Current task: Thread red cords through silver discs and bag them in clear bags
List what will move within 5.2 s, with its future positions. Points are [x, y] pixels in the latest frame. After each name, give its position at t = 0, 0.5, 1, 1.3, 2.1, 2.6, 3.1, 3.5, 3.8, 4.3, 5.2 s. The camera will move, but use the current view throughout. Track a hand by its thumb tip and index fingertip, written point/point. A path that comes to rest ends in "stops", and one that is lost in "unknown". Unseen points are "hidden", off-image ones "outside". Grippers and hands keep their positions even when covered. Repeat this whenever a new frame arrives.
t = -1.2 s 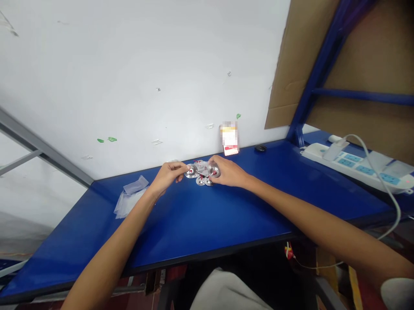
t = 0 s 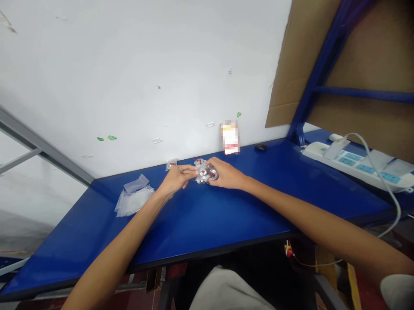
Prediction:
clear zip bag with silver discs: [208, 173] [207, 173] [211, 156] [207, 164] [202, 175] [202, 177] [201, 178] [203, 176] stops
left hand: [201, 173]/[199, 173] [202, 174]/[205, 174] [194, 174]/[196, 169] [200, 171]/[201, 165] [195, 167]/[199, 164] [199, 169]/[198, 164] [199, 170]/[201, 169] [198, 169]/[197, 167] stops
right hand: [209, 182]/[206, 170] [208, 181]/[206, 169] [212, 166]/[214, 155] [206, 177]/[209, 162] [204, 167]/[206, 165] [203, 169]/[201, 168] [202, 172]/[201, 170] [204, 169]/[201, 166] [204, 169]/[202, 168] [205, 166]/[201, 166] [204, 168]/[201, 163]

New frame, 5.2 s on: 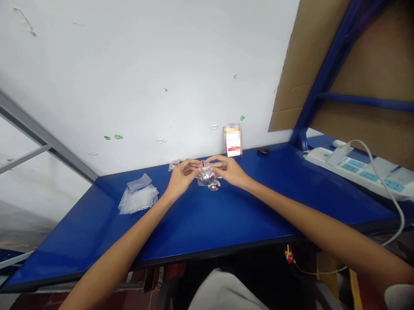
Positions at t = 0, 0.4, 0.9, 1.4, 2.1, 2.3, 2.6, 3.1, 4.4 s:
clear zip bag with silver discs: [206, 175] [205, 175] [206, 177] [207, 175] [165, 167] stops
clear zip bag: [139, 183] [139, 183] [139, 183] [139, 183] [139, 183] [139, 183] [139, 183] [145, 180] [201, 170]
left hand: [204, 170]/[202, 166] [201, 170]/[203, 169] [205, 173]/[206, 173] [205, 174]/[205, 174] [168, 167]/[167, 172] [164, 163]/[165, 166] [153, 167]/[150, 170] [152, 181]/[146, 179] [203, 174]/[201, 162]
right hand: [208, 169]/[205, 164] [208, 170]/[205, 168] [210, 172]/[204, 172] [208, 170]/[206, 170] [212, 168]/[207, 169] [213, 168]/[208, 169] [215, 167]/[210, 167] [215, 169]/[210, 169] [209, 171]/[206, 173]

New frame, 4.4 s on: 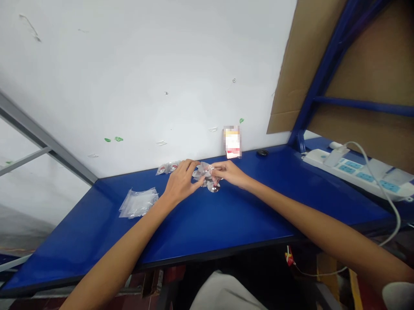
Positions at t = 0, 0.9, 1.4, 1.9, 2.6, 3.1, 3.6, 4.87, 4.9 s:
clear zip bag: [202, 172] [211, 177] [207, 171] [208, 175] [208, 178] [206, 177] [206, 183] stops
left hand: [203, 176]/[202, 164] [204, 177]/[206, 170] [202, 170]/[203, 173] [206, 174]/[206, 177] [210, 180]/[209, 179] [209, 177]/[204, 180] [212, 182]/[212, 183] [213, 181]/[206, 189] [213, 181]/[205, 189]
right hand: [209, 173]/[207, 174] [213, 178]/[203, 176] [217, 170]/[208, 156] [213, 181]/[205, 161] [211, 183]/[201, 165] [210, 185]/[201, 165] [208, 189]/[198, 167] [205, 193]/[197, 169] [205, 193]/[198, 170]

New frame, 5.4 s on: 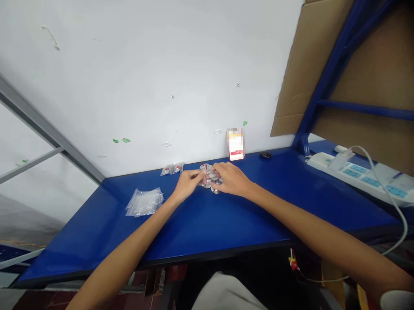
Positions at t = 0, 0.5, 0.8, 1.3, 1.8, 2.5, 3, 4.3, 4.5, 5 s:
clear zip bag: [209, 176] [214, 168] [215, 170] [213, 170] [213, 171] [214, 176] [214, 178] [217, 172] [216, 175] [215, 175]
silver disc with red cord: hidden [195, 169] [198, 168] [192, 166] [198, 171] [204, 175] [217, 178] stops
left hand: [207, 172]/[206, 183] [201, 169]/[201, 167] [203, 169]/[204, 168] [200, 167]/[197, 164] [203, 172]/[206, 172] [203, 177]/[207, 178] [206, 178]/[212, 175] [215, 175]/[216, 177] [220, 180]/[221, 179] [215, 175]/[218, 176]
right hand: [212, 182]/[213, 175] [221, 173]/[221, 166] [220, 175]/[221, 168] [218, 177]/[219, 169] [217, 179]/[218, 170] [215, 185]/[216, 174] [215, 190]/[214, 177] [217, 184]/[213, 170] [217, 186]/[212, 172] [215, 185]/[212, 167]

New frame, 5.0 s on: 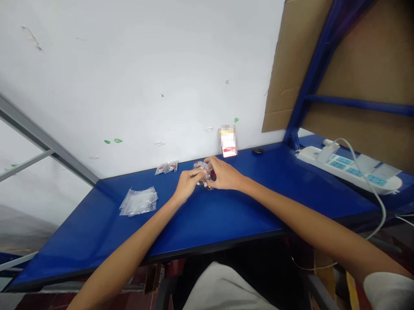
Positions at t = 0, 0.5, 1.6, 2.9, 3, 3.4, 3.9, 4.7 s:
silver disc with red cord: hidden [196, 174] [185, 168] [181, 162] [184, 161] [189, 166] [191, 161] [181, 161]
left hand: [206, 171]/[210, 172] [201, 168]/[206, 171] [188, 165]/[189, 168] [186, 161]/[186, 160] [184, 158]/[183, 159] [192, 161]/[191, 164] [186, 156]/[193, 160] [182, 158]/[185, 158]

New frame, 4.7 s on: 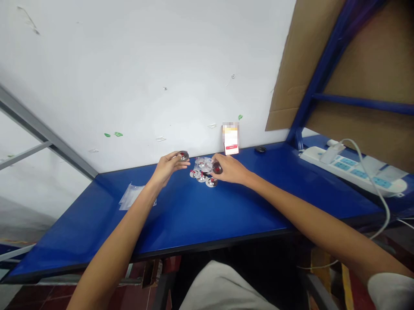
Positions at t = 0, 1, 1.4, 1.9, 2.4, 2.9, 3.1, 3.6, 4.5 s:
silver disc with red cord: [183, 157] [192, 166] [190, 190] [191, 179] [187, 162] [189, 159] [194, 161] [203, 168] [208, 169]
left hand: [184, 155]/[187, 155] [194, 158]/[193, 159] [197, 180]/[198, 179] [196, 184]/[196, 184] [186, 154]/[188, 158] [192, 161]/[196, 161] [197, 163]/[198, 164] [201, 168]/[201, 168] [198, 162]/[203, 164]

